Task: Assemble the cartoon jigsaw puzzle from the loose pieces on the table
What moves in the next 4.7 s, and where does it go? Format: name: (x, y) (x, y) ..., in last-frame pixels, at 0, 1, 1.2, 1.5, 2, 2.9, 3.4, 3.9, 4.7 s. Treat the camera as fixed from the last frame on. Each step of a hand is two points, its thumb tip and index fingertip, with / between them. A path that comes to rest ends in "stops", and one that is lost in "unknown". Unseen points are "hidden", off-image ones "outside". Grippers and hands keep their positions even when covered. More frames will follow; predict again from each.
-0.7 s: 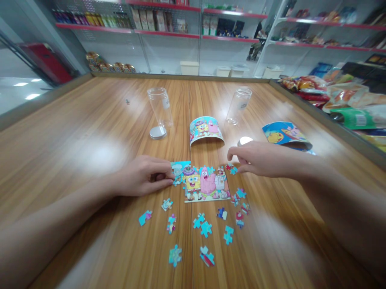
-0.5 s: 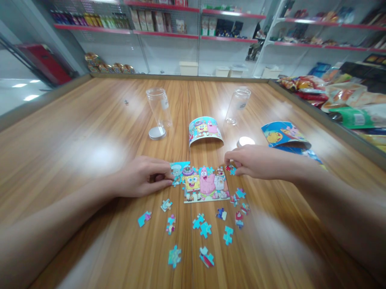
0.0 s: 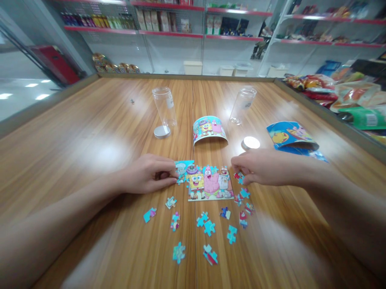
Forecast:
turquoise puzzle piece with pale green pattern: (179, 253) (179, 253) (183, 253) (184, 252) (192, 253) (199, 186) (201, 164) stops
left hand: (173, 182)/(172, 182) (175, 182)/(174, 181) (175, 182)/(174, 181) (174, 182)/(173, 182) (172, 178)/(178, 176) (178, 189)/(193, 181) (180, 192)/(197, 182) stops
right hand: (245, 180)/(243, 176) (195, 237)/(190, 236) (190, 256)/(194, 253) (191, 252)/(197, 249) (190, 265)/(196, 246) (201, 196)/(200, 196) (206, 162)/(203, 162) stops

